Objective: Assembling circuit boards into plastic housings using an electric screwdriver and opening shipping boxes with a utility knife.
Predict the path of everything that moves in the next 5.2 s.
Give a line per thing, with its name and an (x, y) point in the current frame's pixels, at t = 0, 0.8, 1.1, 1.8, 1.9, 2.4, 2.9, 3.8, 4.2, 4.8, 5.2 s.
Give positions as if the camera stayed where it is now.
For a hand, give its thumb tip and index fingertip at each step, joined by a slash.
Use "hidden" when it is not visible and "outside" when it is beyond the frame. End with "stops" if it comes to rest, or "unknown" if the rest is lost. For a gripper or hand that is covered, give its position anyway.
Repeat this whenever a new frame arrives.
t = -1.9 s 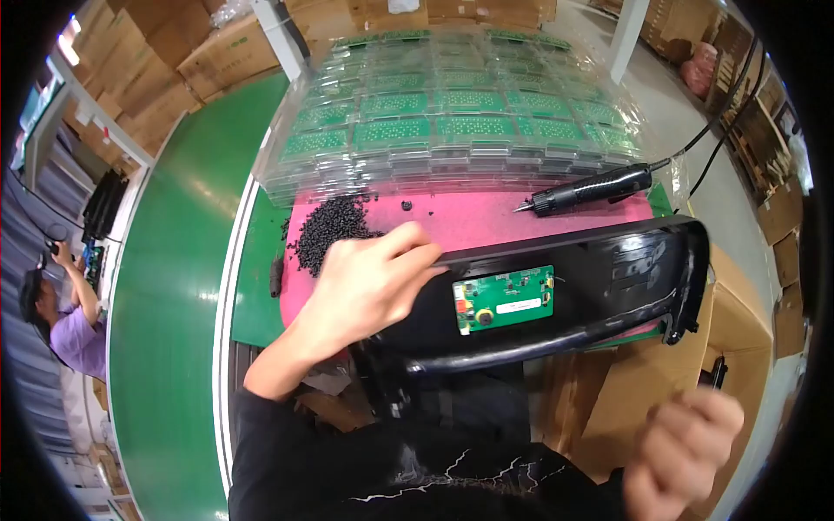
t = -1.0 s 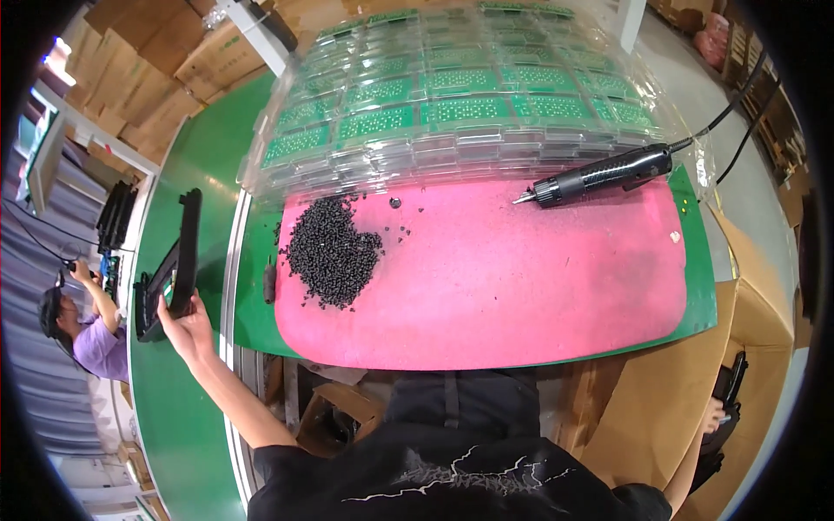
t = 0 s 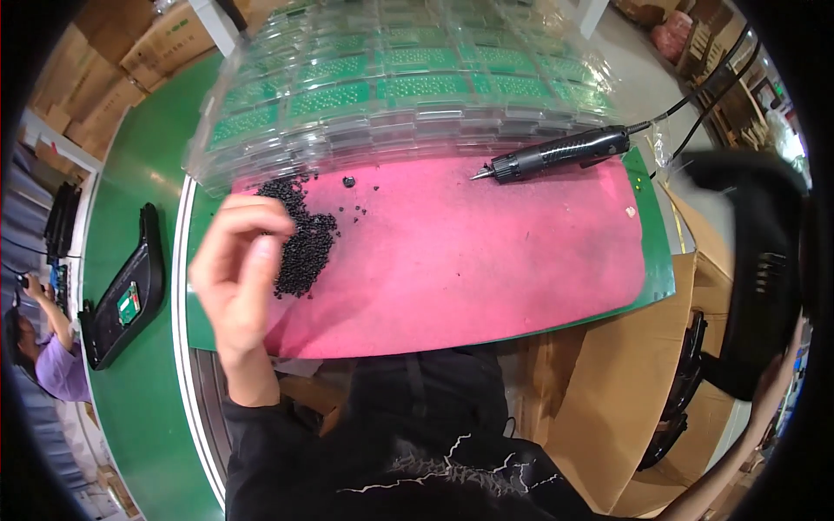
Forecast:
black plastic housing: (760, 271) (486, 271) (479, 272) (461, 269) (457, 273) (482, 262) (456, 254) stops
green circuit board: hidden hidden hidden (344, 3) (349, 2) outside (440, 175) (454, 259) (446, 246) (439, 246) (438, 243)
left hand: (276, 238)/(281, 221) (405, 214)/(389, 203) (398, 210)/(369, 199) (386, 226)/(382, 203) (386, 221)/(385, 202) (384, 211)/(383, 170) (382, 213)/(385, 144) (399, 288)/(417, 229) (394, 279)/(409, 214) (384, 274)/(400, 212) (384, 272)/(400, 206)
right hand: (781, 353)/(798, 318) (436, 34)/(436, 31) (364, 12)/outside (350, 22)/(356, 12) (356, 17)/(363, 8) outside (488, 137)/(474, 119) (502, 280)/(505, 228) (495, 260)/(499, 213) (489, 257)/(486, 209) (488, 259)/(485, 195)

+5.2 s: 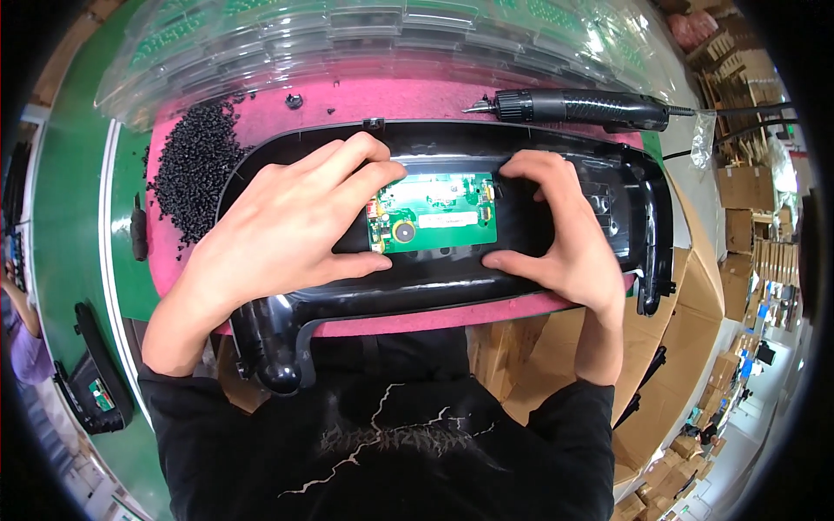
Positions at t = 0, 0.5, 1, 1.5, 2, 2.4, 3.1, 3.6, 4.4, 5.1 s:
green circuit board: (433, 212) (458, 219) (445, 206) (417, 194) stops
black electric screwdriver: (579, 108) (595, 117) (608, 41) (587, 124) (576, 135) (546, 125) (538, 115) (517, 120) (507, 152) (492, 172)
left hand: (367, 257)/(397, 173) (403, 276)/(428, 180) (401, 233)/(400, 161) (400, 214)/(386, 179) (379, 220)/(372, 179) (365, 200)/(361, 167) (331, 155)/(328, 151) (351, 191)/(344, 181) (360, 202)/(362, 195) (359, 202)/(355, 203)
right hand: (499, 249)/(513, 173) (664, 129)/(676, 114) (621, 24)/outside (669, 139)/(614, 21) (684, 168)/(620, 84) (597, 150)/(556, 19) (613, 155)/outside (652, 196)/(614, 8) (626, 266)/(620, 14) (617, 310)/(650, 48)

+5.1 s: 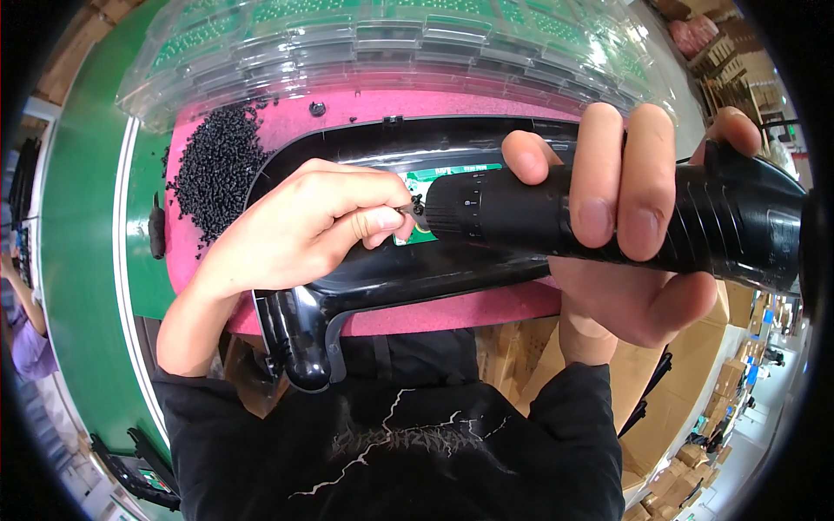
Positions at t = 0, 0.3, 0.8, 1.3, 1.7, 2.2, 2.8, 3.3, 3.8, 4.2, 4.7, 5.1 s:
black electric screwdriver: (612, 215) (631, 223) (663, 175) (647, 148) (642, 148) (629, 125) (631, 215) (589, 212) (543, 129) (476, 61) (571, 189) (560, 222)
left hand: (400, 220)/(395, 220) (408, 220)/(403, 222) (403, 214)/(400, 198) (400, 223)/(401, 213) (387, 215)/(390, 210) (377, 216)/(385, 207) (402, 208)/(400, 195) (388, 174)/(379, 170) (359, 151)/(342, 154) (364, 183)/(362, 164) (387, 220)/(379, 198) (390, 226)/(390, 196)
right hand: (695, 351)/(747, 101) (712, 349)/(754, 91) (695, 151)/(663, 83) (634, 119)/(619, 70) (628, 117)/(616, 65) (577, 105)/(566, 63) (735, 239)/(726, 139) (618, 221)/(630, 92) (440, 140)/(448, 59) (354, 115)/(360, 59) (705, 165)/(674, 96) (690, 234)/(666, 117)

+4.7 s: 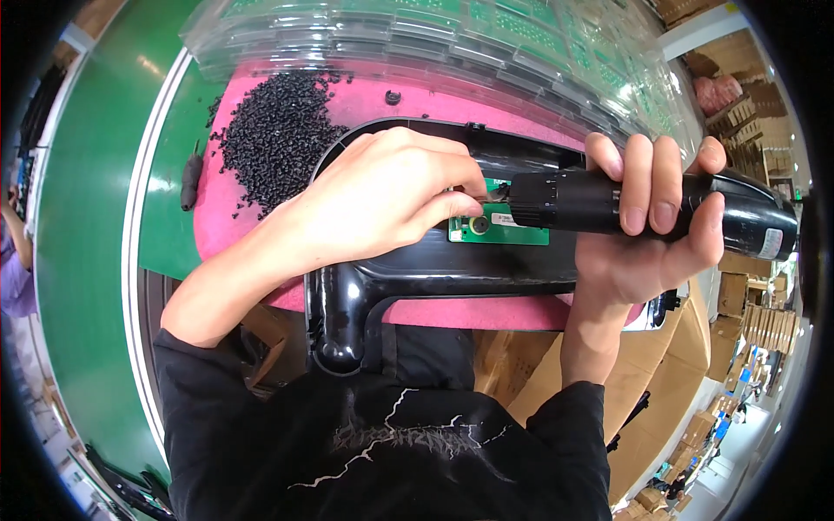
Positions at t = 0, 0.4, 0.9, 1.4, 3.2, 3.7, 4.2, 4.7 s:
green circuit board: (496, 219) (496, 219) (496, 219) (496, 219) (496, 219) (496, 219) (496, 219) (480, 206)
black electric screwdriver: (645, 206) (637, 222) (636, 227) (629, 223) (671, 227) (673, 230) (663, 215) (681, 196)
left hand: (473, 208)/(468, 188) (480, 213)/(483, 189) (472, 171)/(470, 159) (467, 172)/(462, 162) (513, 421)/(508, 414) (556, 421)/(555, 411) (622, 415)/(615, 403) (436, 129)/(434, 97)
right hand: (724, 202)/(712, 161) (714, 238)/(708, 172) (670, 228)/(653, 164) (538, 237)/(571, 165) (753, 252)/(713, 174) (758, 267)/(720, 180) (740, 254)/(694, 162) (749, 202)/(708, 149)

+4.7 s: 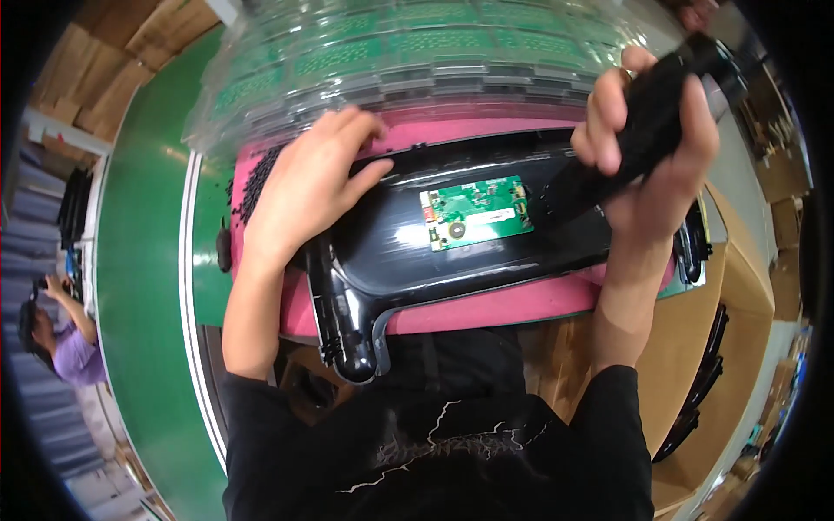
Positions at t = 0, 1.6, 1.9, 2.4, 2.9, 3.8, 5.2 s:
black plastic housing: (489, 228) (125, 301) stops
black plastic housing: hidden hidden hidden (795, 277) (526, 253) (526, 273) (472, 251)
green circuit board: (477, 212) (125, 310) stops
green circuit board: hidden hidden hidden hidden hidden outside (406, 197)
black electric screwdriver: (639, 130) (590, 120) stops
left hand: (389, 161)/(379, 136) (144, 300)/(130, 298) (174, 218)/(125, 202) (343, 138)/(325, 100) (421, 199)/(421, 170) (411, 194)/(405, 185) (389, 228)/(383, 155)
right hand: (694, 93)/(628, 64) (686, 348)/(685, 353) (720, 249)/(723, 245) (772, 304)/(780, 298) (598, 285)/(605, 274) outside (497, 225)/(506, 161)

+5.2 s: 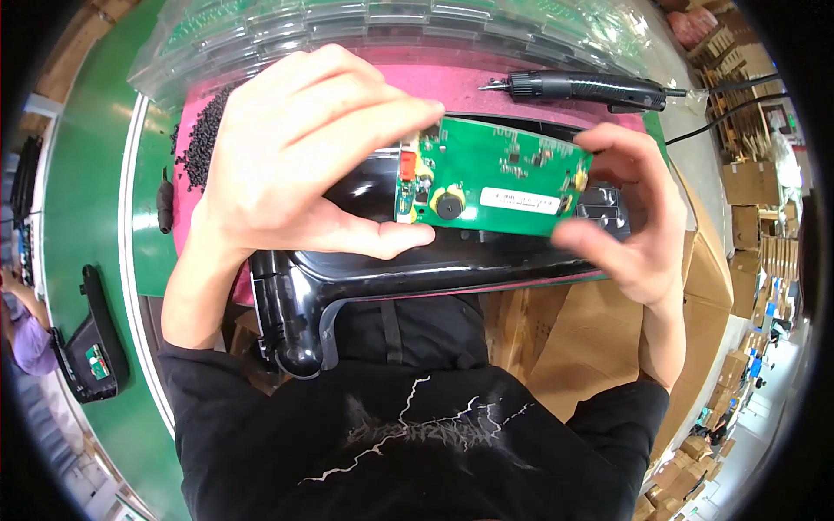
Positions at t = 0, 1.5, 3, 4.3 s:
green circuit board: (493, 177) (406, 173) (417, 176) (417, 176)
black electric screwdriver: (584, 89) (584, 89) (604, 97) (629, 148)
left hand: (413, 215)/(427, 104) (350, 203)/(354, 143) (370, 124)/(360, 109) (386, 164)/(389, 148)
right hand: (560, 219)/(582, 142) (465, 209)/(468, 140) (728, 93)/outside (688, 118)/(573, 40)

